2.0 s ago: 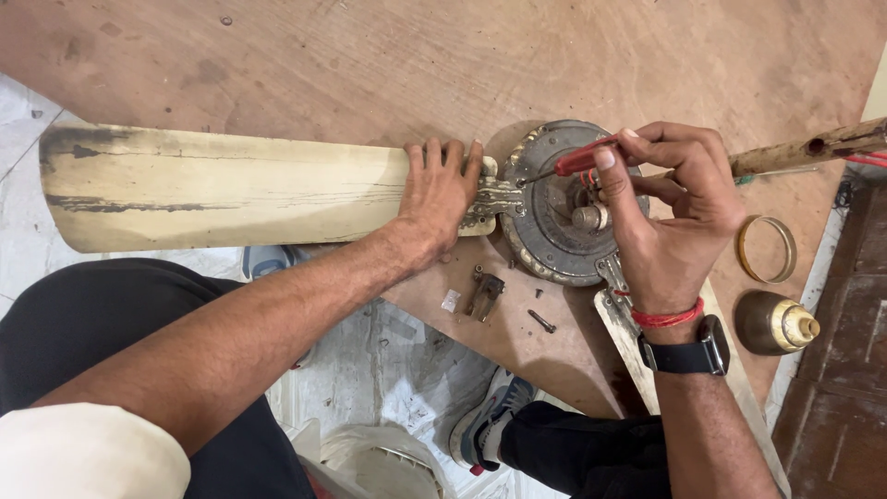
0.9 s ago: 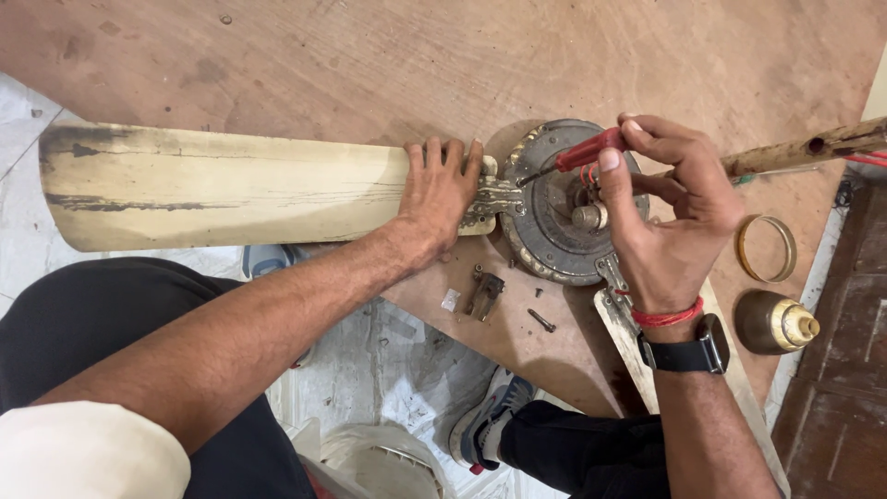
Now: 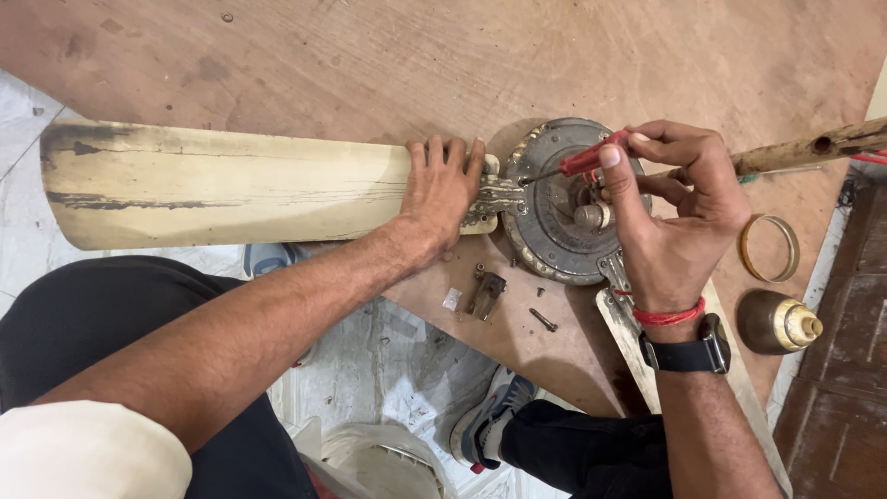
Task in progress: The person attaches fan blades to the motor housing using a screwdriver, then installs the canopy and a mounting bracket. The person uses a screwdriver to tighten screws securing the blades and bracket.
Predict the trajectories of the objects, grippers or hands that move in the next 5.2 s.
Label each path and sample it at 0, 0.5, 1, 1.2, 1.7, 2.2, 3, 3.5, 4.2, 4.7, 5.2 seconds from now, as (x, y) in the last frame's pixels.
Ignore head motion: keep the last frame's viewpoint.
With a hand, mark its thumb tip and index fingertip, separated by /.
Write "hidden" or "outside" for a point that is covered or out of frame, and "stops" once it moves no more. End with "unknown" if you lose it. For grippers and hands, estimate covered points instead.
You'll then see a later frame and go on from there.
right hand: (612, 148)/(638, 158) (611, 144)/(636, 159) (610, 143)/(640, 141) (606, 145)/(634, 141) (613, 151)/(640, 148) (616, 149)/(638, 147) (609, 145)/(647, 152) (606, 147)/(642, 152) (614, 138)/(645, 142) (604, 155)/(639, 149) (589, 151)/(623, 159)

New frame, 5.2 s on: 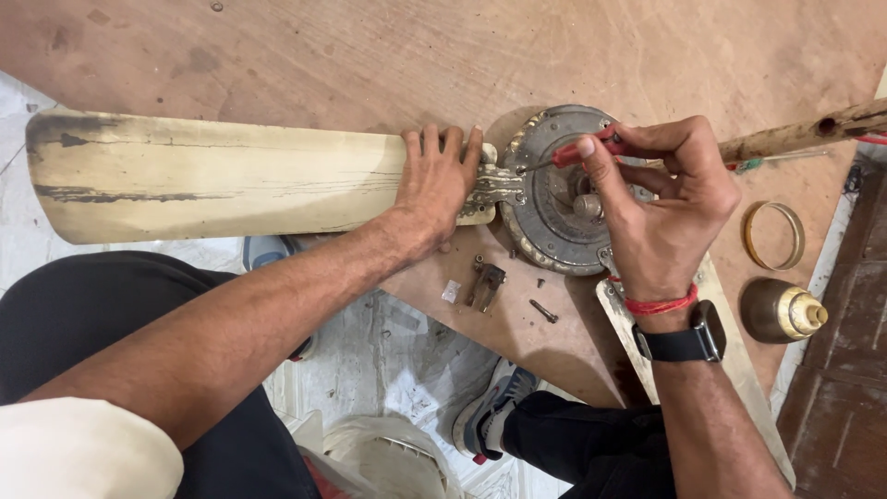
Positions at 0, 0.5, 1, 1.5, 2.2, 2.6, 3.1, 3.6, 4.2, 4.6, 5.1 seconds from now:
red-handled screwdriver: (568, 154) (556, 159) (584, 175) (607, 422) (592, 461) (614, 423) (561, 354) (571, 341) (580, 367) (590, 368) (590, 368)
brown and gold canopy: (782, 310) (782, 310) (782, 310) (782, 310) (782, 310) (782, 310) (782, 310) (782, 310) (782, 310) (745, 328) (733, 314)
left hand: (434, 246)/(473, 128) (435, 245)/(475, 130) (441, 251)/(477, 132) (457, 271)/(499, 132) (498, 351)/(470, 339) (459, 383)/(454, 325) (473, 357)/(466, 344) (461, 343)/(482, 355) (476, 383)/(463, 339) (478, 363)/(475, 345) (468, 345)/(464, 334)
right hand: (591, 136)/(627, 143) (574, 140)/(602, 157) (609, 164)/(647, 162) (636, 436)/(660, 430) (599, 465)/(625, 448) (664, 442)/(678, 427) (593, 391)/(594, 380) (585, 390)/(595, 375) (616, 384)/(607, 372) (783, 340)/(830, 362) (724, 329)/(793, 355)

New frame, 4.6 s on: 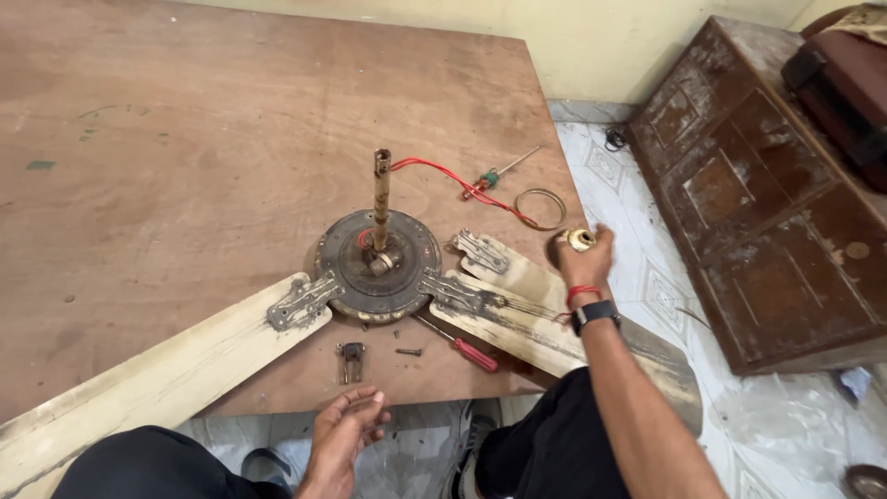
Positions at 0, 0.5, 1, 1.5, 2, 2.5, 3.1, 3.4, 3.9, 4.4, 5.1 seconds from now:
brown and gold canopy: (572, 247) (574, 244) (605, 214) (527, 229) (509, 216) (470, 199) (426, 181) (403, 165) (379, 166) (381, 178) (388, 185)
left hand: (379, 400)/(377, 392) (381, 399)/(379, 395) (383, 396)/(381, 391) (385, 395)/(382, 390) (383, 395)/(382, 389) (384, 395)/(383, 389) (381, 384)/(377, 379) (356, 307)/(349, 286) (327, 174)/(334, 160) (338, 176)/(372, 185) (332, 180)/(378, 195)
right hand: (563, 237)/(600, 227) (556, 258)/(607, 239) (603, 205)/(622, 223) (573, 247)/(503, 236) (552, 250)/(500, 223) (472, 237)/(475, 205) (409, 219)/(435, 181) (384, 202)/(416, 157) (360, 201)/(401, 125) (361, 207)/(386, 126) (370, 211)/(384, 130)

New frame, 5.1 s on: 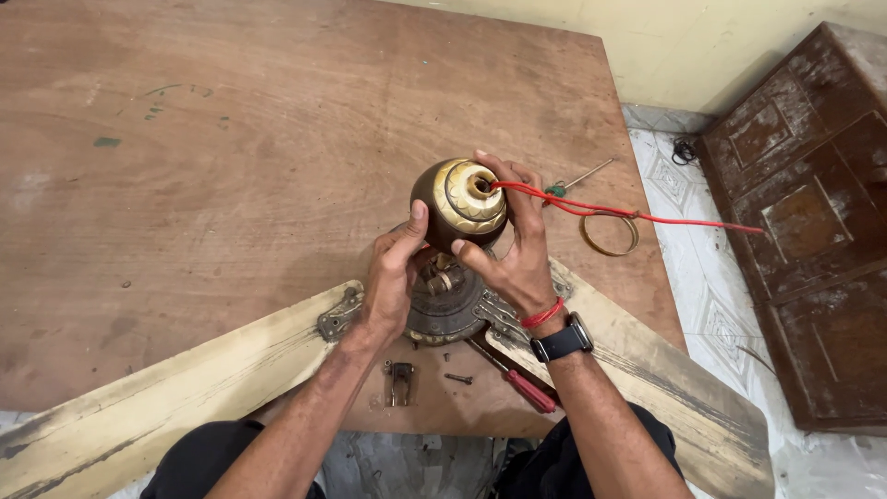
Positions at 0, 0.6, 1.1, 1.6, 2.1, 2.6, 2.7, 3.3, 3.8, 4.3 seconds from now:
brown and gold canopy: (459, 205) (452, 214) (441, 242) (435, 259) stops
left hand: (415, 207)/(455, 222) (418, 215)/(410, 189) (417, 243)/(414, 218) (415, 261)/(411, 240) (425, 312)/(399, 243) stops
right hand: (453, 246)/(480, 158) (445, 257)/(472, 167) (435, 280)/(459, 213) (432, 292)/(444, 228) (435, 283)/(434, 228) (417, 280)/(446, 229) (413, 282)/(448, 236) (424, 280)/(446, 228) (428, 281)/(439, 232) (424, 281)/(436, 234)

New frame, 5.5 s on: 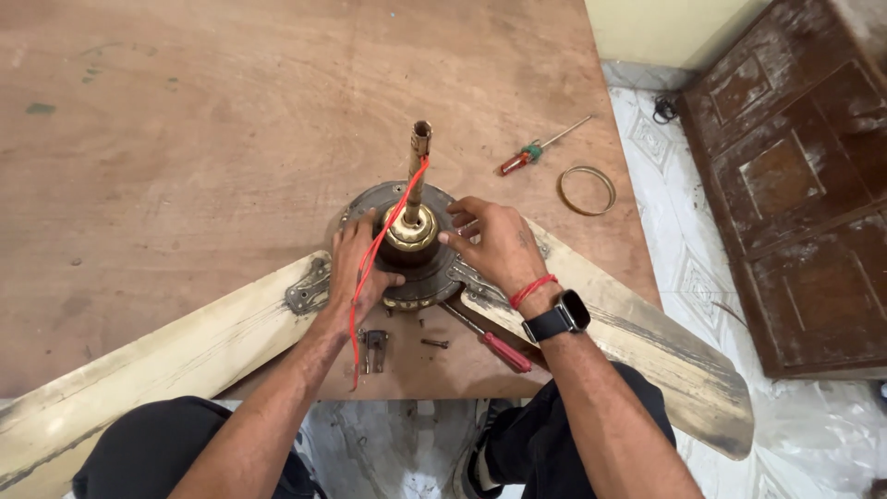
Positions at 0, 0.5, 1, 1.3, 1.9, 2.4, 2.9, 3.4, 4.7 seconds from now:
black mounting bracket: (374, 349) (374, 349) (374, 349) (374, 349) (374, 349) (379, 342) (390, 346) (463, 205) (445, 98)
fan downrod with red wires: (417, 173) (417, 173) (432, 181) (430, 184) (423, 174) (417, 157) (427, 153) (417, 147) (421, 142)
left hand: (401, 286)/(370, 208) (407, 206)/(392, 160) (441, 176)/(440, 158) (445, 185)/(431, 164) (446, 179)/(423, 167) (442, 165)/(420, 154) (447, 162)/(424, 144) (432, 150)/(420, 114) (432, 141)/(418, 93)
right hand: (443, 240)/(452, 211) (482, 276)/(489, 253) (486, 312)/(492, 289) (491, 309)/(494, 291) (465, 329)/(463, 310) (386, 364)/(387, 332) (384, 349)/(382, 325) (457, 216)/(468, 180) (451, 121)/(449, 58)

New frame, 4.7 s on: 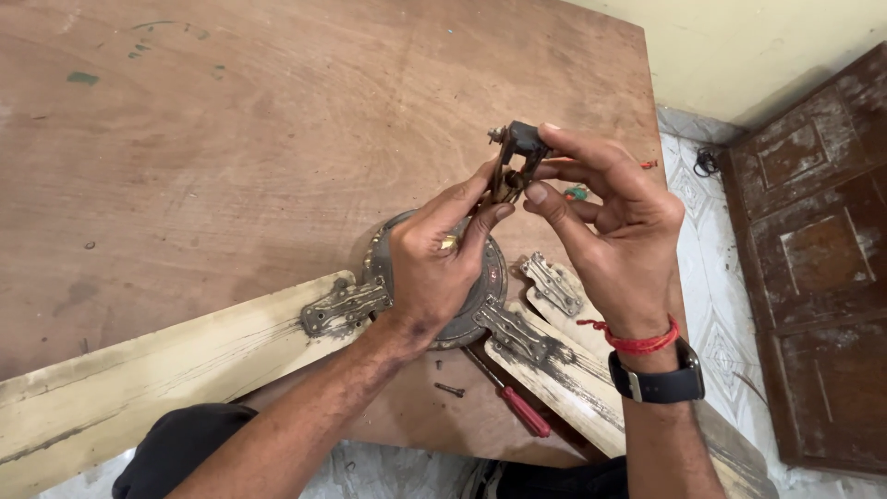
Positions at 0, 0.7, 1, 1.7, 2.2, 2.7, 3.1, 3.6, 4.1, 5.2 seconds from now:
black mounting bracket: (518, 157) (519, 162) (510, 161) (503, 158) (519, 171) (522, 175) (528, 177) (532, 182) (530, 179) (538, 185)
long dark bolt: (449, 390) (449, 390) (449, 390) (484, 312) (529, 213) stops
fan downrod with red wires: (488, 205) (484, 218) (480, 214) (488, 211) (504, 219) (501, 221) (499, 221) (491, 229) stops
left hand: (501, 207)/(498, 157) (506, 208)/(493, 160) (500, 204)/(485, 159) (501, 209)/(483, 162) (514, 218)/(502, 171) (512, 220)/(501, 177) (512, 223)/(502, 177) (512, 225)/(506, 179) (511, 224)/(500, 181) (503, 223)/(502, 179)
right hand: (532, 195)/(546, 130) (542, 219)/(552, 202) (454, 381)/(460, 360) (467, 373)/(469, 366) (546, 234)/(548, 211) (550, 228)/(549, 211) (549, 228)/(544, 212) (552, 225)/(544, 219) (550, 221)/(538, 223) (544, 219)/(555, 214)

